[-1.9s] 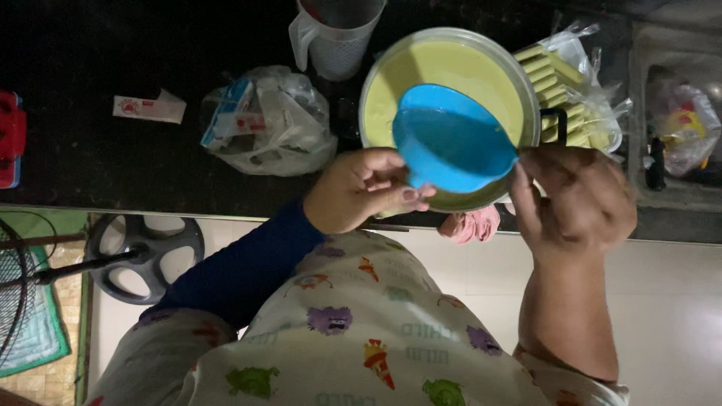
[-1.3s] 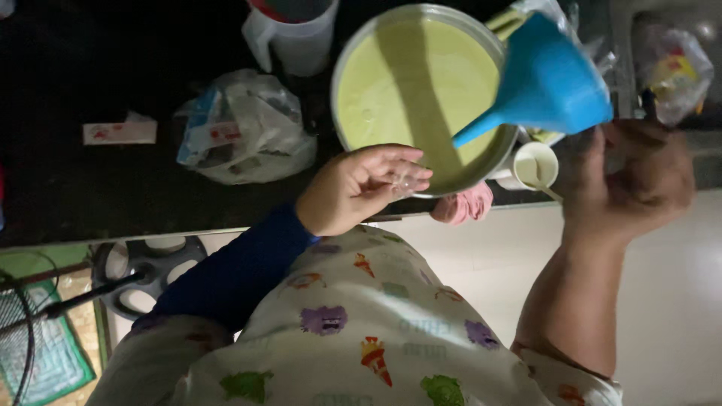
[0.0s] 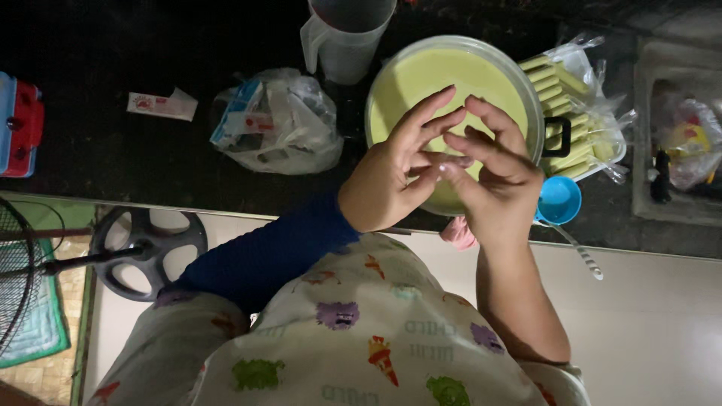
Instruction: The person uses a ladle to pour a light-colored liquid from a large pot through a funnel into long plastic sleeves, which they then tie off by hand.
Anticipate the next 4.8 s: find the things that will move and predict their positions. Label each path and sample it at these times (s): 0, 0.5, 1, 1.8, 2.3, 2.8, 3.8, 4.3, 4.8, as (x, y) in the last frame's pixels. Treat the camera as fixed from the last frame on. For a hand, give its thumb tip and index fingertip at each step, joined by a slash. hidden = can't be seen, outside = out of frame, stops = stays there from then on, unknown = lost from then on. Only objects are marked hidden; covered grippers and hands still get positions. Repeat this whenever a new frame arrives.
long clear plastic sleeve: (439, 164) (423, 164) (428, 165) (428, 168) (431, 157) (449, 155) (447, 162) (465, 149) (455, 156)
left hand: (438, 171)/(446, 93) (429, 176)/(453, 150) (432, 170)/(446, 167) (417, 183)/(441, 183) (419, 156)/(446, 156) (434, 168)/(434, 184) (439, 166)/(463, 164) (448, 163)/(459, 170) (441, 165)/(451, 179)
right hand: (441, 167)/(450, 139) (438, 159)/(437, 148) (437, 155)/(439, 148) (446, 152)/(449, 137) (450, 137)/(449, 134) (514, 115)/(507, 103) (453, 157)/(454, 150) (462, 141)/(465, 141) (477, 140)/(480, 137)

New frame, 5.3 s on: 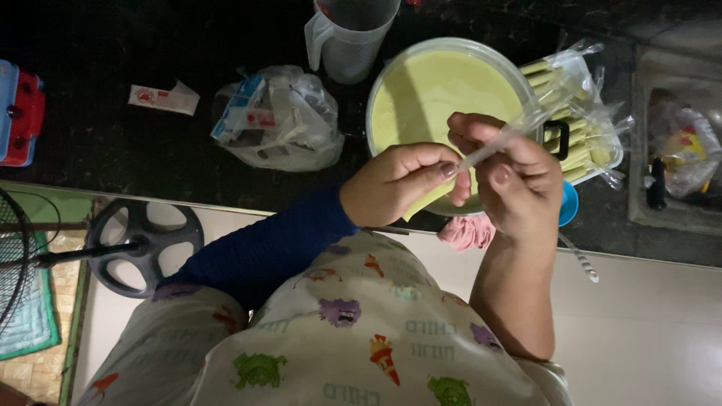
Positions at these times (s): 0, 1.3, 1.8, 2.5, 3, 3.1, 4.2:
long clear plastic sleeve: (466, 162) (467, 162) (467, 163) (398, 117) (404, 131) (406, 136) (390, 174)
left hand: (452, 171)/(464, 188) (457, 172)/(479, 179) (458, 172)/(465, 182) (391, 117)/(403, 105) (392, 112)/(399, 115) (397, 118)/(405, 122) (396, 174)/(395, 180)
right hand: (501, 172)/(482, 132) (471, 161)/(483, 157) (475, 153)/(481, 158) (426, 196)/(406, 171) (427, 195)/(440, 180) (416, 197)/(427, 180) (436, 175)/(429, 147)

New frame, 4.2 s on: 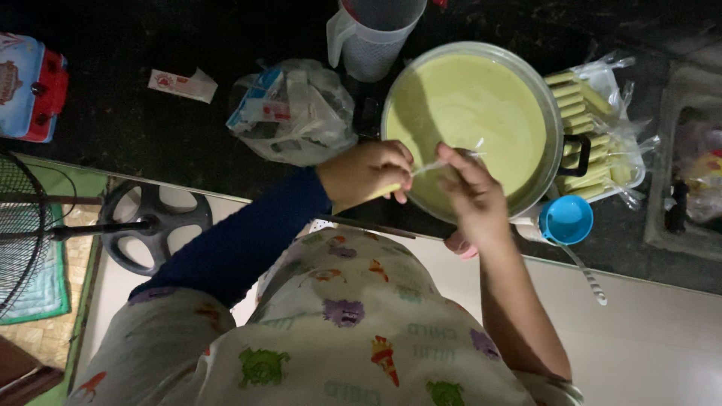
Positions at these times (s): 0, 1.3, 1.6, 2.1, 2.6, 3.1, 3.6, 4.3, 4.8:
long clear plastic sleeve: (402, 180) (435, 237) (440, 201) (453, 184) (450, 190) (435, 211) (431, 211) (442, 198) (441, 219)
left hand: (407, 181)/(406, 186) (456, 256)/(459, 248) (450, 179)/(455, 178) (439, 171)/(445, 175) (444, 165)/(453, 166) (447, 199)/(454, 196) (442, 178)/(450, 181) (454, 204)/(454, 192) (438, 207)/(439, 220)
right hand: (448, 184)/(442, 156) (470, 195)/(461, 206) (486, 182)/(471, 195) (429, 176)/(454, 177) (437, 186)/(450, 182) (452, 192)/(451, 188) (447, 201)/(449, 195) (456, 205)/(457, 204) (488, 196)/(490, 195)

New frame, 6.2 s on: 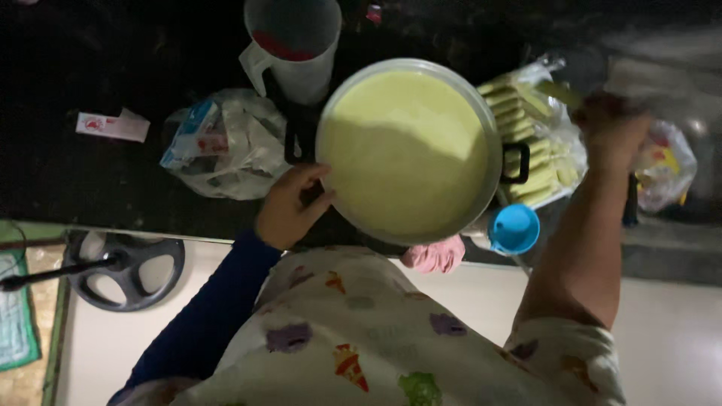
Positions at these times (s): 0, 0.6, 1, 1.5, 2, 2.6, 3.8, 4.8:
long clear plastic sleeve: hidden hidden hidden hidden (254, 128) (270, 128) (264, 143) (305, 224)
left hand: (333, 194)/(328, 168) (280, 185)/(270, 163) (215, 125)/(218, 124) (233, 127)/(200, 104) (249, 153)/(246, 147) (268, 142)/(264, 140) (253, 144)/(255, 138) (297, 206)/(296, 210)
right hand: (585, 101)/(582, 96) (543, 89)/(539, 89) (586, 73)/(576, 75) (359, 224)/(354, 227) (333, 240)/(331, 242) (321, 250)/(318, 245) (282, 129)/(285, 125) (322, 198)/(315, 186)

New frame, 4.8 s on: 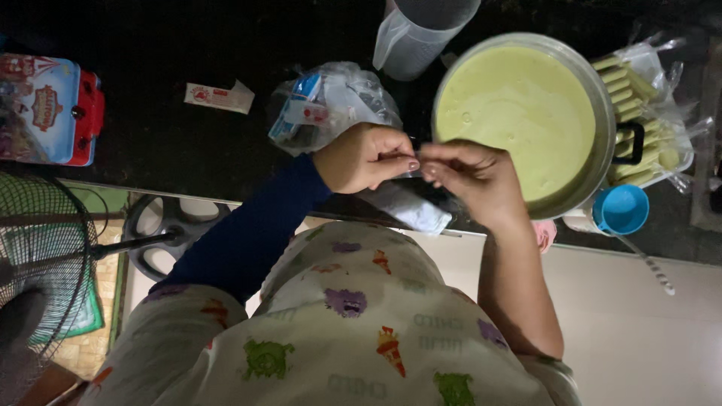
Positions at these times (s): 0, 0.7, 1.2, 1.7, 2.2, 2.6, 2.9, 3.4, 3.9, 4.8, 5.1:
blue plastic funnel: (620, 210) (620, 210) (620, 210) (620, 214) (615, 212) (661, 165) (631, 157) (607, 159) (586, 167) (538, 176) (526, 176)
long clear plastic sleeve: (415, 186) (462, 227) (463, 225) (468, 207) (469, 213) (483, 202) (481, 217) (481, 236) (473, 226) (463, 232) (468, 222)
left hand: (411, 167)/(407, 172) (453, 224)/(455, 219) (457, 218)/(465, 213) (463, 202)/(470, 202) (470, 203)/(474, 202) (475, 197)/(485, 196) (476, 202)/(479, 202) (476, 217)/(491, 209) (477, 216)/(488, 211) (459, 211)/(467, 209) (457, 208)/(472, 205)
right hand: (436, 161)/(429, 149) (481, 224)/(477, 220) (574, 225)/(588, 225) (594, 229)/(594, 228) (601, 227)/(601, 229) (681, 222)/(671, 231) (678, 219)/(667, 228) (660, 219)/(644, 224) (642, 227)/(630, 230) (581, 218)/(587, 217) (587, 236)/(616, 216)

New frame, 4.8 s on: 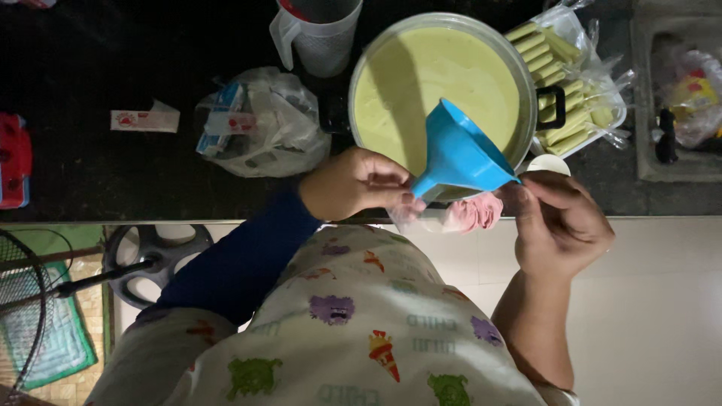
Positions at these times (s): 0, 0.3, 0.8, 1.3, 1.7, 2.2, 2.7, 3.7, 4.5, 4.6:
blue plastic funnel: (463, 152) (453, 154) (405, 137) (394, 120) (384, 117) (387, 112) (390, 112) (424, 87) (431, 76) (431, 77)
white plastic ladle: (603, 225) (603, 225) (567, 204) (553, 136) (504, 91) (473, 97) (484, 102) (537, 60) (550, 72) (552, 73)
long clear plastic sleeve: (415, 218) (419, 207) (395, 200) (376, 189) (380, 188) (365, 182) (381, 182) (401, 145) (385, 142) (384, 141)
left hand: (407, 198)/(416, 195) (406, 196)/(420, 191) (374, 178)/(387, 172) (366, 165)/(375, 162) (356, 158)/(370, 154) (358, 157)/(371, 147) (364, 157)/(375, 149) (389, 129)/(400, 121) (401, 116)/(409, 105) (402, 115)/(410, 103)
right hand: (518, 185)/(522, 183) (531, 201)/(552, 178) (585, 227)/(590, 225) (583, 176)/(591, 166) (523, 120)/(528, 112) (503, 129)/(509, 123) (517, 139)/(523, 130) (665, 141)/(668, 132) (683, 184)/(675, 171) (684, 180)/(665, 182)

